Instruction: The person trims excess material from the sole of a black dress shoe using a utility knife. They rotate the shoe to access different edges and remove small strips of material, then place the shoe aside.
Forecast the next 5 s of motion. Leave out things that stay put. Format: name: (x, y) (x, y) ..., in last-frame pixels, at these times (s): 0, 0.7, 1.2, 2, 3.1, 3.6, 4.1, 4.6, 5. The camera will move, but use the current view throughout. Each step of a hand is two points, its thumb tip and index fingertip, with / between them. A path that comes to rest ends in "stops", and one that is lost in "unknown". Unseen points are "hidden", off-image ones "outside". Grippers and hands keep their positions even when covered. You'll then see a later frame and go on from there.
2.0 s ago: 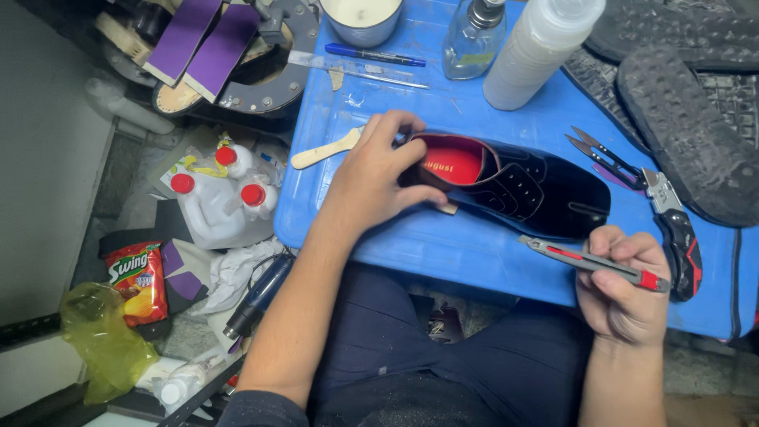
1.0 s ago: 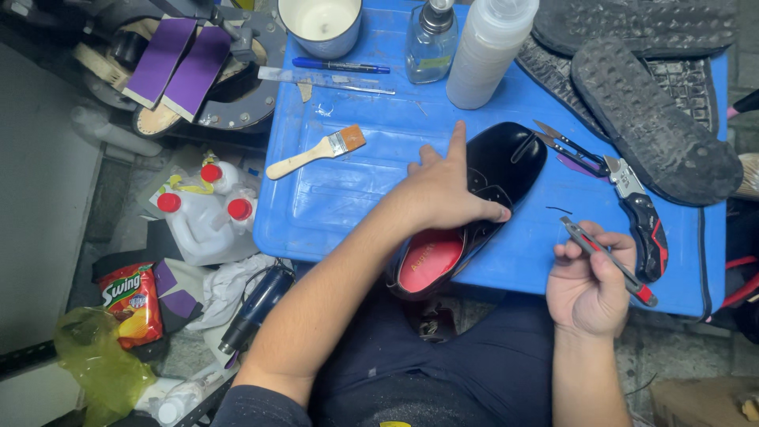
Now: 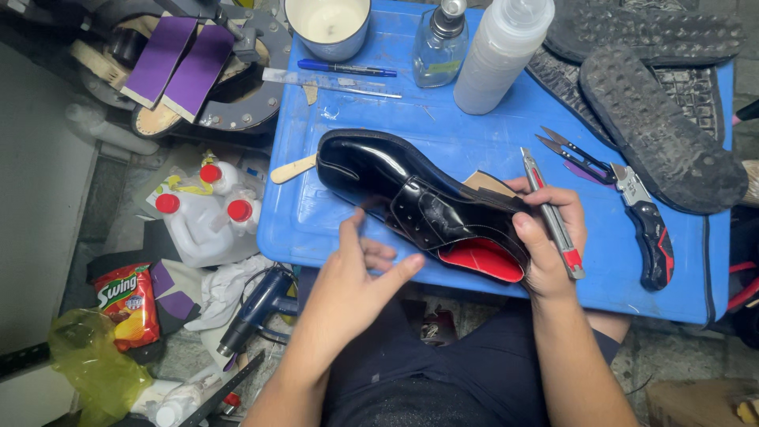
gray and red utility knife: (553, 215) (579, 244) (556, 249) (552, 249) (589, 261) (552, 245) (564, 252) (582, 261) (596, 265)
left hand: (422, 260)/(359, 210) (498, 249)/(461, 192) (496, 266)/(460, 179) (502, 287)/(458, 186) (497, 277)/(460, 189) stops
right hand: (520, 220)/(532, 197) (548, 236)/(559, 214) (521, 236)/(527, 222) (517, 237)/(524, 229) (555, 243)/(558, 236) (514, 235)/(521, 224) (525, 233)/(534, 232) (542, 241)/(549, 236) (554, 241)/(561, 250)

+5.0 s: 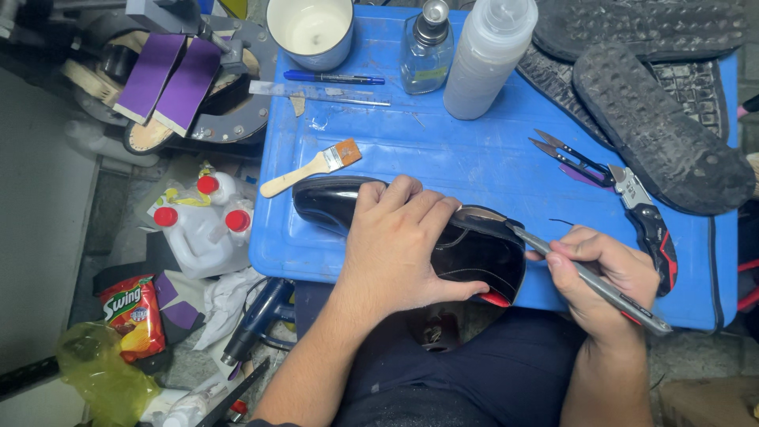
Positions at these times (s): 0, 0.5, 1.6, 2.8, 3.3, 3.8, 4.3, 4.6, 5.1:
gray and red utility knife: (591, 278) (549, 267) (574, 272) (544, 266) (566, 275) (574, 283) (559, 287) (545, 271) (550, 271)
right hand: (547, 253)/(555, 262) (510, 255)/(521, 238) (533, 252)/(541, 249) (506, 251)/(517, 246) (526, 252)/(538, 255) (537, 260)/(547, 263) (526, 270)/(534, 257) (504, 256)/(515, 245) (506, 251)/(518, 250)

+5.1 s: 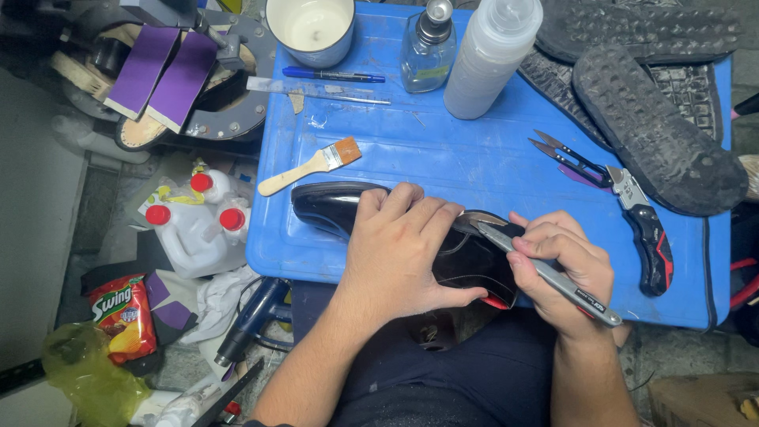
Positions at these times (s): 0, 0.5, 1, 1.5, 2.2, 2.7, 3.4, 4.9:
gray and red utility knife: (549, 273) (566, 279) (601, 287) (547, 250) (552, 234) (565, 277) (546, 260) (563, 288)
left hand: (480, 299)/(451, 209) (482, 297)/(452, 210) (483, 295)/(450, 206) (505, 224)/(471, 204) (495, 203)/(474, 202) (499, 203)/(478, 201) (498, 202)/(471, 203) (498, 205)/(470, 205)
right hand: (506, 253)/(517, 252) (527, 254)/(541, 262) (571, 261)/(576, 264) (544, 238)/(535, 223) (547, 216)/(542, 202) (536, 258)/(542, 251) (505, 247)/(513, 231) (529, 263)/(540, 261)

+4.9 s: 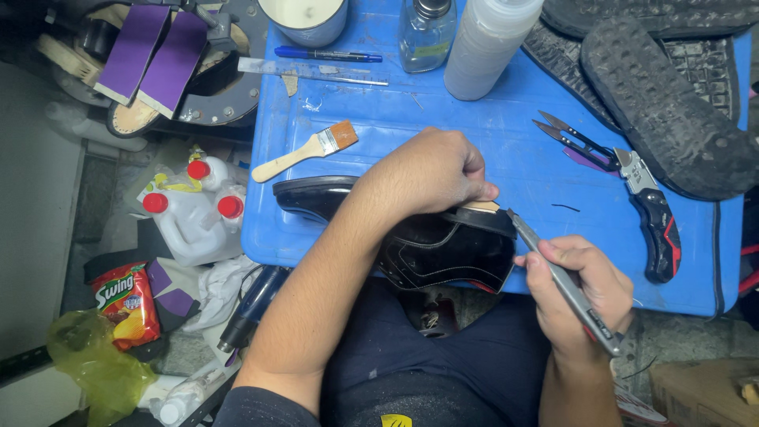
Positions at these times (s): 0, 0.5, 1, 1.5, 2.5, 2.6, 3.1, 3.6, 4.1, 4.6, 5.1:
black patent dress shoe: (406, 229) (407, 231) (405, 231) (404, 234) (400, 229) (400, 230) (398, 236) (402, 232) (408, 217) (419, 208) (418, 203)
gray and red utility knife: (563, 282) (546, 269) (547, 268) (550, 283) (511, 290) (506, 294) (509, 294) (504, 301) (610, 288) (591, 237) (570, 228)
left hand: (496, 195)/(468, 195) (496, 197)/(459, 196) (496, 199)/(465, 194) (497, 201)/(466, 196) (457, 277)/(449, 220) (449, 270)/(448, 222) (480, 333)/(459, 209) (482, 330)/(452, 221) (482, 285)/(465, 223) (458, 250)/(448, 250) (459, 252)/(451, 247)
right hand: (528, 256)/(540, 254) (509, 252)/(518, 239) (510, 249)/(518, 240) (514, 255)/(527, 254) (489, 258)/(501, 259) (483, 261)/(495, 261) (485, 260)/(497, 264) (487, 264)/(499, 271) (610, 276)/(611, 258) (562, 226)/(551, 217) (524, 217)/(523, 216)

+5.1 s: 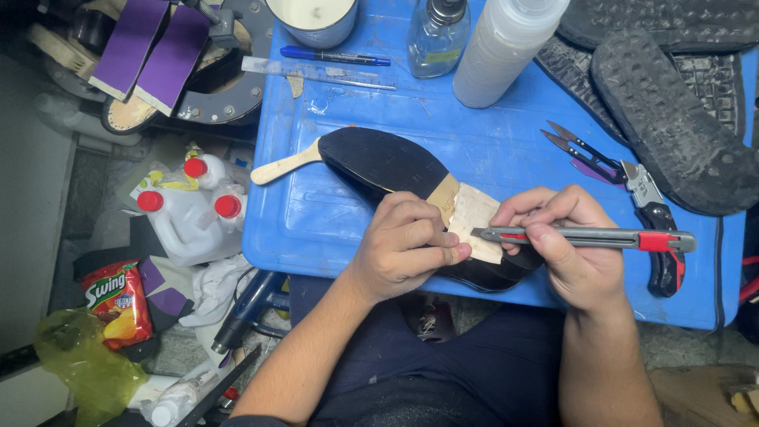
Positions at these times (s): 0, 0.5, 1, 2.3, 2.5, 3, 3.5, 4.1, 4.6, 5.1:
black patent dress shoe: (429, 209) (430, 209) (429, 209) (428, 210) (428, 209) (434, 206) (438, 207) (441, 206) (436, 208) (441, 219)
gray and red utility knife: (584, 238) (575, 248) (582, 254) (577, 260) (578, 259) (588, 249) (616, 276) (612, 289) (614, 273) (561, 295)
left hand: (469, 259)/(462, 254) (469, 260)/(462, 253) (469, 257)/(460, 254) (466, 259)/(456, 255) (463, 259)/(455, 256) (486, 250)/(498, 239) (490, 252)/(499, 243) (488, 249)/(498, 240) (486, 252)/(493, 238) (487, 271)/(481, 255)
right hand: (537, 226)/(535, 224) (528, 236)/(526, 232) (536, 240)/(536, 240) (531, 247)/(532, 249) (537, 245)/(542, 254) (579, 229)/(571, 225) (580, 256)/(570, 253) (574, 263)/(572, 264) (605, 266)/(586, 251) (546, 261)/(538, 224)

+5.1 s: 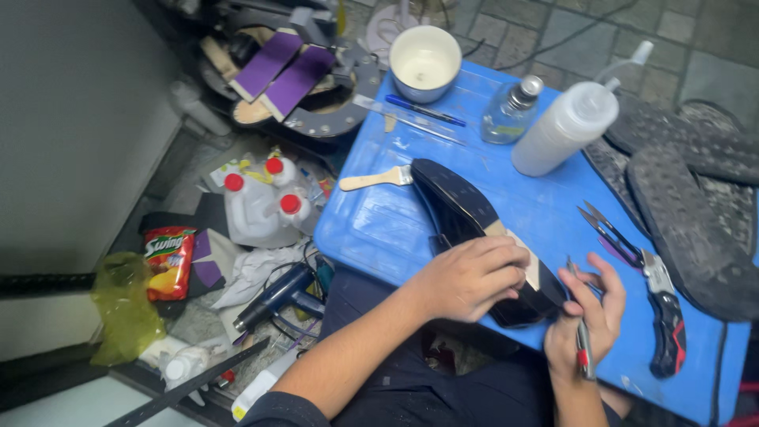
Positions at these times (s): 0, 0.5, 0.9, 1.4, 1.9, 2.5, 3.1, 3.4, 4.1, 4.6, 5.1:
black patent dress shoe: (486, 244) (468, 234) (469, 232) (472, 231) (475, 229) (474, 228) (477, 233) (483, 227) (492, 224) (484, 226) (475, 230)
gray and red utility knife: (581, 332) (531, 342) (537, 339) (544, 336) (546, 337) (545, 334) (554, 338) (562, 329) (579, 313) (573, 324) (565, 321)
small tan strip of sole material: hidden hidden hidden hidden (496, 232) (492, 226) (421, 192) (421, 198) hidden hidden hidden
left hand: (517, 298)/(516, 282) (502, 271)/(478, 252) (485, 261)/(486, 250) (471, 252)/(484, 240) (481, 239)/(487, 231) (479, 231)/(483, 223) (419, 194)/(413, 192) (434, 215)/(423, 185) (506, 249)/(528, 221) (505, 261)/(509, 244) (478, 239)/(463, 192)
right hand: (574, 298)/(569, 270) (514, 301)/(518, 270) (514, 296)/(517, 267) (519, 294)/(520, 268) (519, 293)/(522, 266) (519, 292)/(520, 267) (541, 289)/(535, 269) (548, 286)/(545, 263) (556, 271)/(549, 261) (553, 276)/(544, 271) (554, 272)/(554, 260)

